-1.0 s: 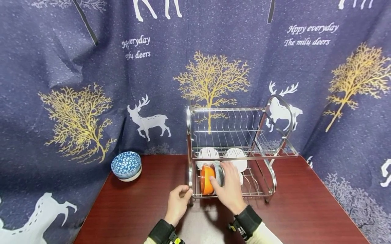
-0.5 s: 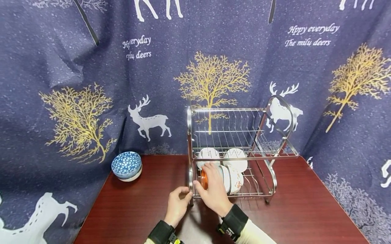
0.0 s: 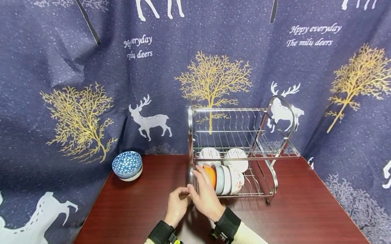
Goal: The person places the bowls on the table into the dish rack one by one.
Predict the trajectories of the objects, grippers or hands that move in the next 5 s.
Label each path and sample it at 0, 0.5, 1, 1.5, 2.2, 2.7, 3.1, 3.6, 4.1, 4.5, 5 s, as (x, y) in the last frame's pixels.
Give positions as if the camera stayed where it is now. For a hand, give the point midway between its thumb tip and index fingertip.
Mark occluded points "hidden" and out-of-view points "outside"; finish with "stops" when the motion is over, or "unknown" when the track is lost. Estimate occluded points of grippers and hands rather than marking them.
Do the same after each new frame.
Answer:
blue patterned bowl: (127, 163) (127, 163) (127, 163) (127, 163) (127, 163) (130, 165) (130, 166) (129, 166) (135, 167) (147, 177) (162, 191)
left hand: (190, 194) (188, 195) (166, 190) (122, 175) (115, 170) (114, 166) (114, 164) (114, 161) (119, 163) (131, 172) (147, 182)

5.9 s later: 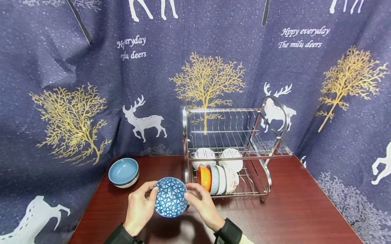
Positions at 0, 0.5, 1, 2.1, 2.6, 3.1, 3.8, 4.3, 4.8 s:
blue patterned bowl: (170, 197) (177, 200) (187, 195) (230, 176) (242, 169) (248, 169) (239, 175) stops
left hand: (157, 187) (165, 188) (168, 184) (186, 188) stops
right hand: (184, 192) (189, 195) (200, 190) (243, 175) (254, 173) (253, 175) (241, 176) stops

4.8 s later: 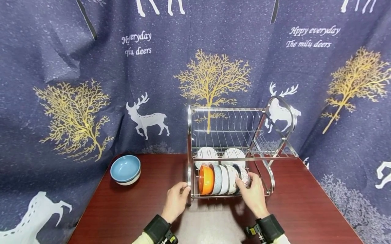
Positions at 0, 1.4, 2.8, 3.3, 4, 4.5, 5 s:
left hand: (189, 189) (189, 191) (154, 190) (128, 187) (114, 177) (111, 174) (110, 169)
right hand: (243, 177) (217, 173) (189, 181) (189, 181) (189, 184) stops

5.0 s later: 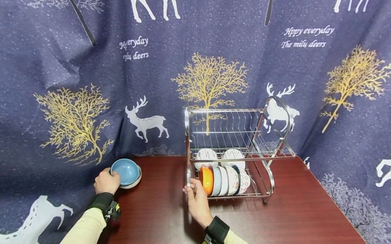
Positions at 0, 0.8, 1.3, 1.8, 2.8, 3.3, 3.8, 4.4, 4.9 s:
plain light blue bowl: (125, 172) (123, 170) (139, 174) (151, 181) (173, 194) (177, 195) (185, 193) (211, 181) (232, 173)
left hand: (110, 171) (107, 173) (122, 176) (135, 181) (158, 188) (164, 189) (168, 186) (183, 186) (188, 190)
right hand: (187, 186) (187, 186) (187, 186) (186, 186) (188, 189) (192, 192) (199, 191) (226, 181) (247, 177)

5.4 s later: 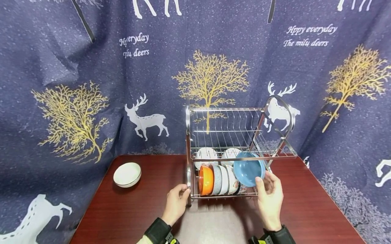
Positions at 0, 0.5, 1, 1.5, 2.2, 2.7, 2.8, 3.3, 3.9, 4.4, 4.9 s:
plain light blue bowl: (249, 169) (255, 169) (256, 170) (252, 174) (248, 176) (250, 176) (250, 176) (251, 176) (252, 179) stops
left hand: (188, 191) (188, 191) (189, 191) (189, 191) (188, 190) (189, 190) (189, 190) (188, 190) (188, 193) (187, 195) (178, 194)
right hand: (262, 177) (263, 178) (258, 179) (254, 180) (250, 179) (253, 179) (253, 179) (252, 178) (232, 172) (209, 175) (193, 179)

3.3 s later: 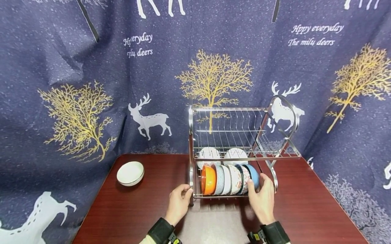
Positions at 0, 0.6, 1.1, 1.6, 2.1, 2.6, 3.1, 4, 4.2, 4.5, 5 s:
cream white bowl: (130, 174) (130, 174) (130, 174) (130, 174) (130, 174) (130, 174) (130, 174) (130, 174) (131, 175) (136, 175) (155, 180)
left hand: (191, 190) (190, 193) (190, 194) (181, 194) (156, 189) (138, 188) (127, 182) (122, 183) (124, 184) (130, 184) (147, 189)
right hand: (255, 178) (235, 173) (212, 175) (195, 178) (188, 181) (189, 178) (190, 179) stops

